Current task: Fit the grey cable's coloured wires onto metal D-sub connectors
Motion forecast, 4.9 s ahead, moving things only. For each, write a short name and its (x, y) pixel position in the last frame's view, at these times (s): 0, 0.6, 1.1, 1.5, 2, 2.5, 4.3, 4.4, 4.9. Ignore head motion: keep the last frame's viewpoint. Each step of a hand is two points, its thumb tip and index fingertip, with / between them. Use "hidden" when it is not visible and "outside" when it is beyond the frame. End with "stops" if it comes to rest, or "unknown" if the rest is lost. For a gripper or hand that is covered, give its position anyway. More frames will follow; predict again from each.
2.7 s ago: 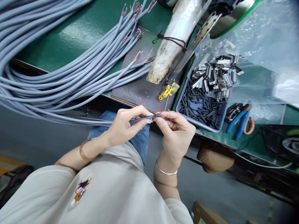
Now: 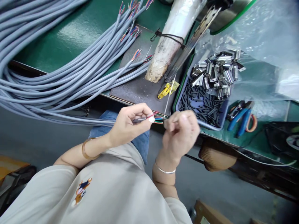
grey cable with coloured wires: (100, 123) (98, 123) (97, 124) (97, 124) (98, 124) (98, 124) (82, 125) (85, 126) (94, 127)
thin silver solder wire: (168, 100) (171, 106) (172, 101) (171, 100) (170, 100) (170, 100) (189, 117) (183, 110) (175, 109)
left hand: (158, 121)/(149, 124) (161, 118)/(145, 117) (159, 117)/(143, 116) (158, 120)/(148, 118) (156, 121)/(149, 120) (161, 125)/(149, 122) (136, 127)/(128, 124) (142, 129)/(133, 126) (153, 135)/(140, 131)
right hand: (177, 115)/(170, 125) (151, 122)/(149, 127) (156, 120)/(156, 117) (153, 121)/(154, 124) (156, 119)/(156, 126) (159, 119)/(155, 116) (166, 138)/(171, 144) (166, 132)/(168, 134) (152, 128)/(149, 126)

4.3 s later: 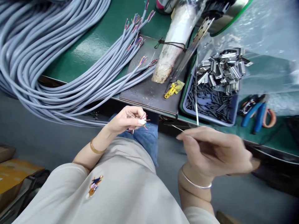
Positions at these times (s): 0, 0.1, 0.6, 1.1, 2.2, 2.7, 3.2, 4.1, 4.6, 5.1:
grey cable with coloured wires: (99, 124) (102, 125) (108, 126) (110, 126) (110, 124) (105, 126) (107, 123) (102, 129) (89, 126) (98, 124)
thin silver solder wire: (197, 112) (191, 106) (182, 106) (180, 105) (177, 102) (184, 106) (219, 109) hidden hidden hidden
left hand: (147, 124)/(138, 123) (153, 125)/(143, 124) (163, 131)/(150, 128) (163, 130)/(159, 130) (161, 113)/(150, 116) (156, 113)/(146, 115) (159, 125)/(158, 129) (155, 112)/(145, 113) (126, 123)/(125, 127) (149, 118)/(140, 118)
right hand: (176, 133)/(181, 138) (176, 128)/(178, 130) (162, 126)/(159, 124) (163, 126)/(164, 128) (165, 120)/(163, 125) (183, 121)/(187, 114) (210, 127)/(213, 137) (203, 86)/(208, 85) unknown

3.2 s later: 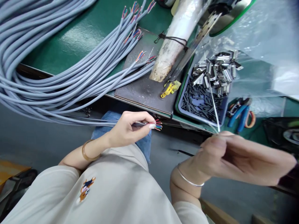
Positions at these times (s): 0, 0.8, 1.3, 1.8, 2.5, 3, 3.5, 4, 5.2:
grey cable with coloured wires: (100, 123) (94, 129) (80, 126) (89, 124) (110, 118) (110, 114) stops
thin silver solder wire: (215, 111) hidden hidden hidden (179, 92) (180, 91) (181, 89) (181, 88) (180, 92)
left hand: (156, 126)/(154, 130) (152, 112)/(142, 113) (121, 123)/(120, 126) (146, 119)/(136, 118) (162, 102)/(157, 105) (164, 98)/(156, 103) (166, 96)/(156, 102) (162, 98)/(156, 103) (159, 100)/(155, 106)
right hand: (206, 129)/(207, 139) (197, 86)/(202, 86) unknown

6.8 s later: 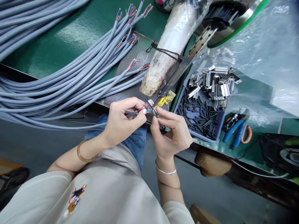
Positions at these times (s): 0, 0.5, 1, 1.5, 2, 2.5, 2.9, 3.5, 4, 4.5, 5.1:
grey cable with coloured wires: (96, 126) (96, 125) (95, 127) (91, 131) (95, 127) (95, 126) (95, 127) (91, 131) (96, 127) (97, 126) (93, 128)
thin silver solder wire: (168, 106) (166, 105) (169, 107) (168, 111) (169, 107) (166, 104) (168, 107) (176, 104) (167, 103) (168, 103) (165, 106)
left hand: (144, 113)/(144, 117) (147, 110)/(145, 116) (147, 117)/(144, 114) (149, 124)/(144, 124) (146, 114)/(145, 117) (147, 112)/(145, 115) (147, 115)/(142, 116) (147, 120)/(139, 119) (148, 112)/(145, 115) (148, 113)/(144, 115) (148, 116)/(140, 116)
right hand: (152, 118)/(155, 122) (152, 116)/(154, 117) (152, 119)/(155, 122) (153, 122)/(155, 124) (152, 117)/(155, 121) (151, 114)/(154, 116) (150, 117)/(153, 120) (145, 128)/(155, 126) (154, 117)/(157, 120) (152, 118)/(154, 122) (152, 119)/(154, 121)

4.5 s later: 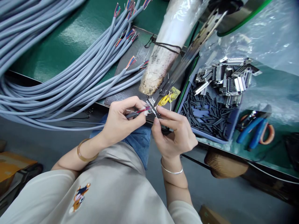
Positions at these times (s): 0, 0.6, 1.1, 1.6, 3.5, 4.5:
left hand: (148, 113)/(144, 116) (149, 117)/(140, 117) (148, 113)/(143, 114) (150, 111)/(141, 113) (149, 120)/(142, 117) (149, 111)/(144, 112)

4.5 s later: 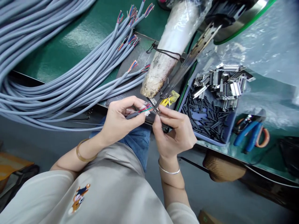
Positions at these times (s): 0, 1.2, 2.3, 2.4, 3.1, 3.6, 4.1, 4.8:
grey cable with coloured wires: (96, 128) (89, 136) (89, 135) (89, 135) (89, 134) (87, 135) (95, 131) (94, 128)
metal D-sub connector: (153, 105) (160, 127) (155, 121) (155, 122) (150, 117) (149, 120) (153, 111) (155, 105)
thin silver solder wire: (169, 103) (174, 104) (175, 121) (175, 122) (169, 111) (167, 117) (169, 107) (157, 116)
left hand: (150, 113)/(145, 114) (145, 140)/(147, 130) (141, 134)/(146, 132) (141, 133)/(145, 131) (135, 132)/(140, 125) (138, 132)/(134, 127) (147, 119)/(143, 119) (147, 113)/(142, 115)
right hand: (154, 116)/(156, 120) (156, 127)/(160, 133) unknown

